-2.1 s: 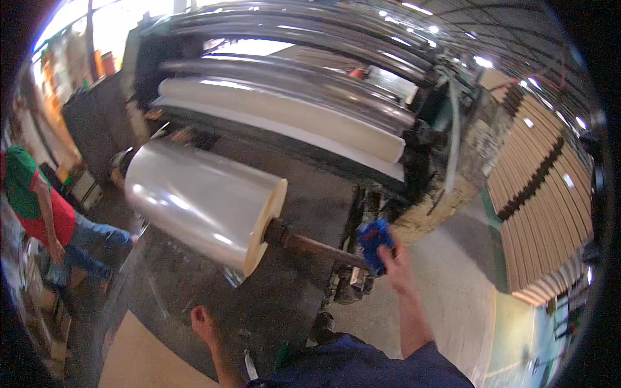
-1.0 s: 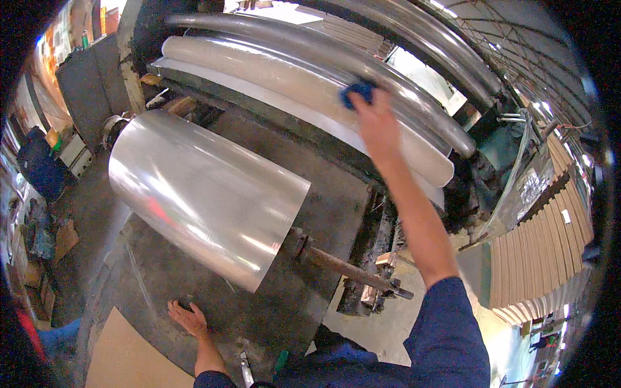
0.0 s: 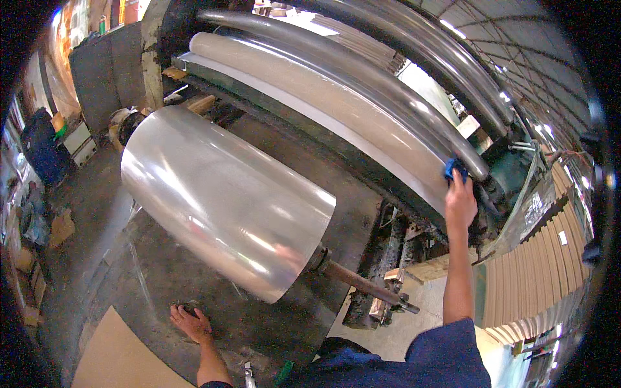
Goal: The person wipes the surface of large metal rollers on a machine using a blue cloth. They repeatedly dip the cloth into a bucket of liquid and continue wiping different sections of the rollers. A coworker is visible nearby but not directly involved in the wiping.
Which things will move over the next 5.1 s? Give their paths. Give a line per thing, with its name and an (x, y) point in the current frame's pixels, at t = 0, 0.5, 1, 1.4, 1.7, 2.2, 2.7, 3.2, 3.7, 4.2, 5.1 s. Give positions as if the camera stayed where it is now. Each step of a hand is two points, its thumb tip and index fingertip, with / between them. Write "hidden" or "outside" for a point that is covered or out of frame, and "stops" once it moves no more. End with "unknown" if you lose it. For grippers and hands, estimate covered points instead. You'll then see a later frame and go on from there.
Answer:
blue cloth: (455, 171) (305, 61) (438, 157) (291, 54) (284, 58) (423, 148) (236, 40) (432, 152) (350, 83) (311, 65) (315, 70)
right hand: (453, 186)/(455, 170) (292, 72)/(291, 66) (435, 162)/(441, 154) (281, 62)/(287, 54) (281, 67)/(285, 58) (416, 152)/(419, 142) (223, 44)/(228, 35) (429, 160)/(436, 152) (337, 95)/(344, 86) (308, 71)/(317, 63) (313, 72)/(321, 67)

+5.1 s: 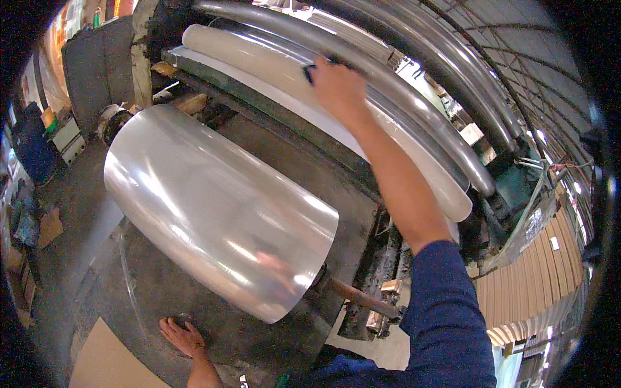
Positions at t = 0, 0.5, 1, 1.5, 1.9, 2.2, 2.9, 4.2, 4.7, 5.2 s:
blue cloth: (319, 70) (438, 152) (341, 82) (438, 157) (268, 45) (358, 95) (315, 69) (416, 137) (223, 35) (260, 45)
right hand: (317, 72)/(326, 67) (434, 155)/(442, 154) (337, 94)/(347, 86) (431, 159)/(441, 157) (262, 50)/(274, 43) (358, 110)/(368, 103) (303, 77)/(315, 71) (411, 138)/(418, 138) (211, 46)/(220, 41) (253, 47)/(265, 41)

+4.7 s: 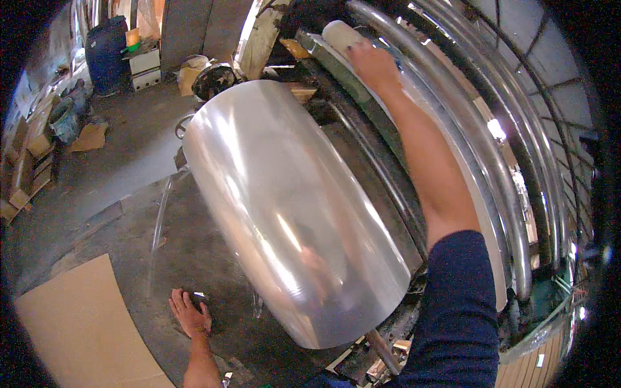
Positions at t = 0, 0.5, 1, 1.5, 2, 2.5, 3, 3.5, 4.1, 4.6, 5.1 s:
blue cloth: (367, 47) (401, 77) (502, 268) (441, 113) (365, 36) (485, 214) (485, 215) (377, 53) (454, 147) (497, 262) (469, 156)
right hand: (352, 52)/(361, 52) (396, 77)/(406, 76) (506, 266)/(507, 272) (438, 114)/(444, 122) (357, 30)/(367, 33) (487, 210)/(492, 215) (489, 204)/(492, 209) (370, 41)/(382, 47) (456, 139)/(460, 149) (503, 251)/(503, 257) (462, 153)/(467, 164)

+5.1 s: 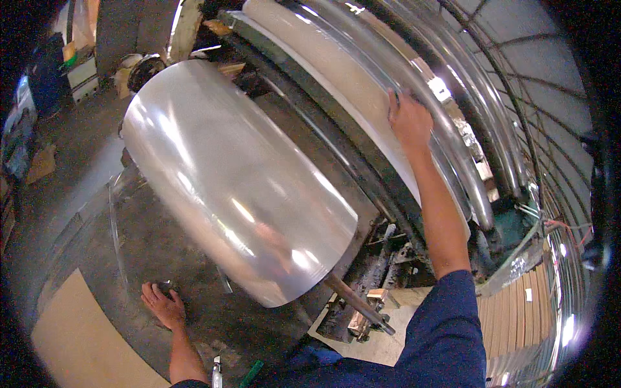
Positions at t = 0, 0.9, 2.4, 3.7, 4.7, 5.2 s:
blue cloth: (398, 97) (340, 54) (279, 3) (398, 96) (394, 109) (457, 207)
right hand: (389, 95)/(398, 105) (331, 53)/(345, 58) (270, 2)/(282, 6) (394, 93)/(400, 103) (393, 105)/(399, 116) (460, 195)/(460, 202)

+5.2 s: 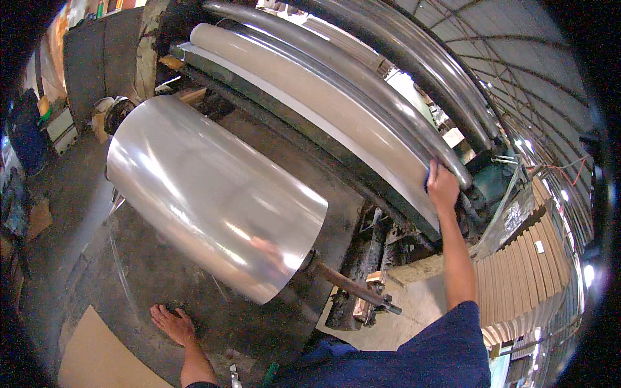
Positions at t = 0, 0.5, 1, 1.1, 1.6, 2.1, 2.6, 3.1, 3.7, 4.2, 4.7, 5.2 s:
blue cloth: (431, 175) (275, 41) (219, 22) (206, 21) (315, 78) (430, 173) (328, 84) (242, 36) (334, 90) (413, 159) (270, 43) (230, 38)
right hand: (430, 162)/(433, 169) (264, 44)/(277, 50) (207, 26)/(219, 26) (197, 25)/(208, 24) (312, 69)/(323, 78) (434, 166)/(437, 175) (314, 82)/(322, 88) (229, 39)/(235, 42) (333, 87)/(341, 93) (412, 146)/(416, 153) (242, 41)/(255, 45) (228, 46)/(235, 48)

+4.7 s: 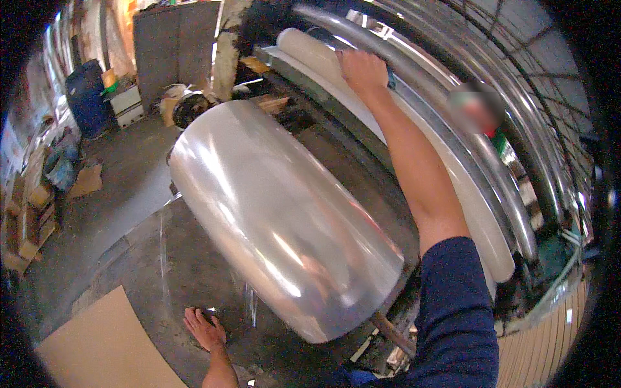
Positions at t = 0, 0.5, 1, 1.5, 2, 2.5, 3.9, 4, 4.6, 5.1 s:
blue cloth: (367, 64) (323, 50) (504, 244) (455, 168) (331, 44) (406, 105) (312, 38) (296, 32) (471, 182) (495, 228)
right hand: (337, 57)/(349, 64) (320, 59)/(328, 63) (507, 239)/(507, 250) (454, 156)/(459, 166) (317, 45)/(329, 50) (403, 107)/(411, 115) (292, 38)/(306, 38) (284, 34)/(296, 34) (474, 179)/(478, 190) (499, 213)/(499, 222)

